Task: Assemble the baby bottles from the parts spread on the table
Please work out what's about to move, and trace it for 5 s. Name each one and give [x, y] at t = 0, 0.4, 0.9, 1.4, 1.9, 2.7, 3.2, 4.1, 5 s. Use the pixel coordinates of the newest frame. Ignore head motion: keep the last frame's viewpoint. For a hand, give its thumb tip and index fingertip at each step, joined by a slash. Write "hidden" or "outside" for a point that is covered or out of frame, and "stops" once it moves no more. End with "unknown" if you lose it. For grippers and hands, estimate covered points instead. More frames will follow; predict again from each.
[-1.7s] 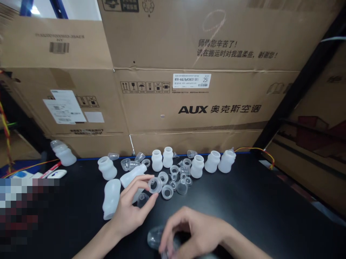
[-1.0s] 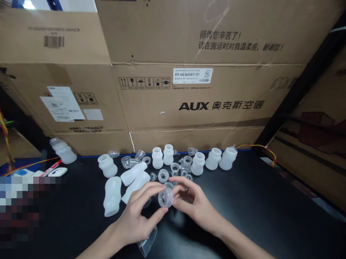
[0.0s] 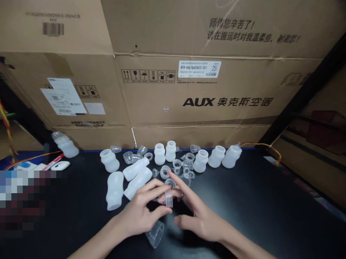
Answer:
clear screw ring: [169, 199] [170, 191] [168, 199] [220, 146] stops
clear silicone nipple: [162, 199] [160, 192] [169, 195] [222, 142] stops
clear dome cap: [155, 234] [155, 234] [155, 234] [163, 211] [159, 205] [201, 192] [227, 146] [236, 148] [234, 145]
left hand: [168, 207]/[176, 188] [166, 200]/[168, 189] [170, 209]/[163, 186] [167, 211]/[174, 202] [166, 204]/[172, 197] [165, 191]/[162, 190] [170, 196]/[172, 194] [174, 203]/[175, 201] [174, 203]/[174, 198]
right hand: [175, 224]/[169, 172] [172, 202]/[169, 181] [172, 215]/[166, 192] [217, 149]/[221, 145] [218, 150]/[221, 148] [191, 187]/[185, 179] [221, 155]/[234, 147] [232, 150]/[235, 141] [214, 153]/[218, 153]

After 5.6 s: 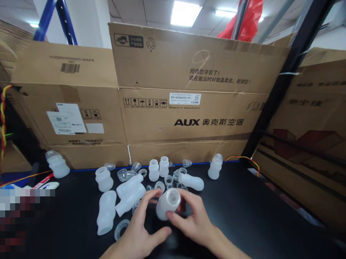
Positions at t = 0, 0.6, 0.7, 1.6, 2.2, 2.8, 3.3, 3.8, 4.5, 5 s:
clear screw ring: [173, 198] [170, 202] [172, 206] [174, 213] [170, 217] [171, 219] [163, 197] [164, 200] [166, 216] [179, 195]
clear silicone nipple: [174, 195] [176, 197] [178, 202] [180, 207] [176, 213] [179, 216] [171, 193] [171, 196] [172, 213] [184, 190]
frosted baby bottle: [167, 206] [156, 214] [158, 216] [157, 227] [154, 225] [154, 225] [149, 205] [148, 209] [146, 226] [166, 206]
clear dome cap: [178, 195] [178, 195] [178, 195] [178, 195] [178, 195] [178, 195] [179, 194] [173, 196] [173, 214] [186, 191]
left hand: [165, 226]/[159, 194] [164, 224]/[165, 201] [164, 225]/[167, 201] [166, 236]/[172, 220] [160, 242]/[162, 212] [159, 233]/[166, 211] [153, 211]/[157, 194] [153, 213]/[157, 196] [152, 205]/[158, 223] [166, 226]/[165, 197]
right hand: [167, 216]/[168, 196] [176, 210]/[174, 185] [175, 219]/[174, 182] [183, 209]/[182, 223] [171, 227]/[168, 212] [165, 218]/[170, 219] [178, 191]/[175, 188] [179, 199]/[176, 187] [183, 219]/[173, 212] [184, 184]/[184, 186]

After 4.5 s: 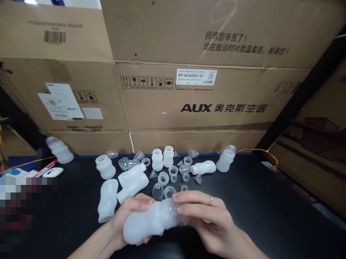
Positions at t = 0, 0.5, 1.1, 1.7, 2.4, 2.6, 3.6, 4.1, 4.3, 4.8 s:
clear screw ring: [169, 214] [185, 190] [229, 155] [239, 162] stops
clear silicone nipple: [176, 212] [192, 185] [231, 149] hidden hidden hidden hidden hidden hidden hidden
frosted baby bottle: [146, 223] [169, 201] [227, 167] [234, 171] stops
clear dome cap: [177, 212] [192, 185] [230, 150] [241, 159] stops
clear screw ring: [170, 192] [170, 192] [170, 192] [170, 192] [161, 202] [161, 201] [168, 213] [169, 230] [170, 231] [175, 211]
clear silicone nipple: [198, 179] [198, 179] [198, 179] [198, 179] [192, 180] [184, 190] [171, 209] [171, 211] [170, 212] [170, 214]
left hand: [153, 199]/[160, 217] [169, 221]/[169, 191] [157, 199]/[165, 186] [155, 193]/[163, 178] [159, 207]/[160, 215] [158, 202]/[161, 207] [168, 214]/[173, 201] [162, 224]/[176, 211] [163, 225]/[178, 214] [173, 216]/[176, 199]
right hand: [189, 218]/[177, 214] [191, 178]/[190, 179] [232, 156]/[234, 151] [206, 177]/[199, 172] [196, 179]/[194, 179] [184, 188]/[185, 189] [166, 211]/[171, 200] [164, 220]/[174, 213] [162, 222]/[176, 214] [168, 209]/[167, 203]

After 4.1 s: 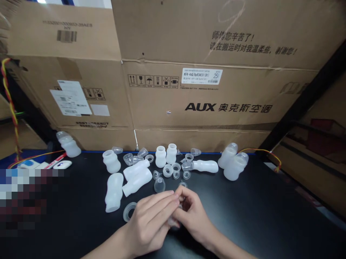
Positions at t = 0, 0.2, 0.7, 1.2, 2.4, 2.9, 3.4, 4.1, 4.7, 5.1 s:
frosted baby bottle: [206, 166] [206, 166] [206, 166] [206, 166] [208, 160] [180, 191] [180, 200] [185, 192] [181, 219] [190, 185]
clear screw ring: [173, 219] [173, 221] [177, 203] [173, 195] [159, 181] [162, 188] [160, 191] [170, 178] [161, 203] [184, 164]
clear silicone nipple: [174, 202] [173, 203] [172, 205] [170, 194] [150, 181] [154, 186] [152, 188] [165, 173] [152, 198] [181, 155]
left hand: [166, 215]/[179, 203] [167, 216]/[181, 206] [176, 208]/[179, 193] [172, 205]/[177, 193] [157, 187]/[157, 174] [162, 187]/[160, 189] [159, 196]/[161, 184] [148, 172]/[143, 165] [162, 205]/[165, 196] [146, 178]/[154, 170]
right hand: [168, 211]/[177, 206] [166, 213]/[179, 207] [172, 202]/[171, 196] [178, 194]/[167, 191] [205, 164]/[207, 155] [185, 194]/[177, 185] [174, 211]/[174, 187] [182, 200]/[184, 179] [180, 202]/[167, 219] [193, 175]/[180, 178]

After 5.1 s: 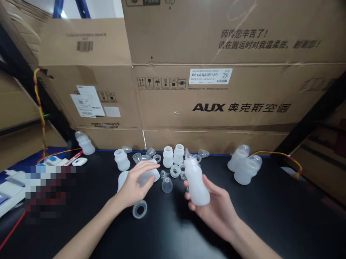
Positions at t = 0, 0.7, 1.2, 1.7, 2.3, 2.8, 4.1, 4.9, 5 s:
frosted baby bottle: [197, 186] [190, 187] [188, 192] [186, 201] [187, 207] [178, 216] [223, 163] stops
clear dome cap: [167, 185] [163, 174] [163, 180] [159, 190] [159, 196] [150, 206] [228, 151] stops
clear screw ring: [191, 165] [179, 169] [170, 183] [165, 192] [167, 197] [157, 207] [226, 155] stops
clear silicone nipple: [188, 155] [174, 167] [163, 180] [157, 190] [156, 196] [148, 206] hidden hidden hidden
frosted baby bottle: [149, 177] [149, 177] [149, 177] [149, 177] [149, 177] [149, 177] [149, 177] [146, 171] [146, 171]
left hand: [154, 176]/[161, 169] [159, 174]/[160, 165] [159, 175]/[159, 175] [158, 173]/[149, 196] [156, 174]/[144, 195] [139, 193]/[153, 200] [164, 181]/[161, 182] [165, 181]/[173, 171] [168, 181]/[175, 172]
right hand: [200, 176]/[187, 178] [189, 188]/[185, 176] [184, 197]/[182, 186] [182, 213]/[179, 191] [179, 221]/[174, 197] [176, 211]/[164, 217] [218, 164]/[222, 170] [191, 188]/[187, 186] [190, 187]/[186, 185]

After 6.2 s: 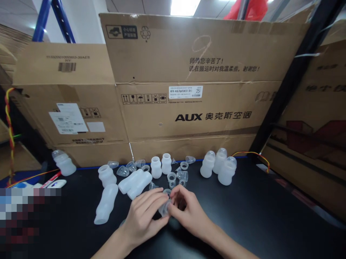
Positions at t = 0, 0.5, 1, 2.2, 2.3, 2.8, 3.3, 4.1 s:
clear screw ring: [165, 209] [170, 225] [174, 209] [159, 205] [159, 205] [161, 210] [168, 203] [170, 216]
clear silicone nipple: [169, 205] [169, 206] [168, 208] [159, 203] [159, 203] [161, 208] [169, 201] [171, 212]
frosted baby bottle: [139, 185] [139, 185] [139, 185] [139, 185] [139, 185] [139, 184] [129, 187] [171, 228]
left hand: [166, 209]/[169, 202] [180, 240]/[180, 212] [174, 225]/[174, 200] [137, 196]/[121, 198] [135, 197]/[122, 200] [132, 195]/[129, 186] [131, 182]/[129, 177] [174, 234]/[177, 218]
right hand: [169, 208]/[170, 201] [166, 223]/[174, 215] [163, 206]/[167, 204] [171, 202]/[166, 198] [167, 206]/[163, 198] [163, 209]/[162, 205] [172, 200]/[167, 200] [175, 209]/[168, 208]

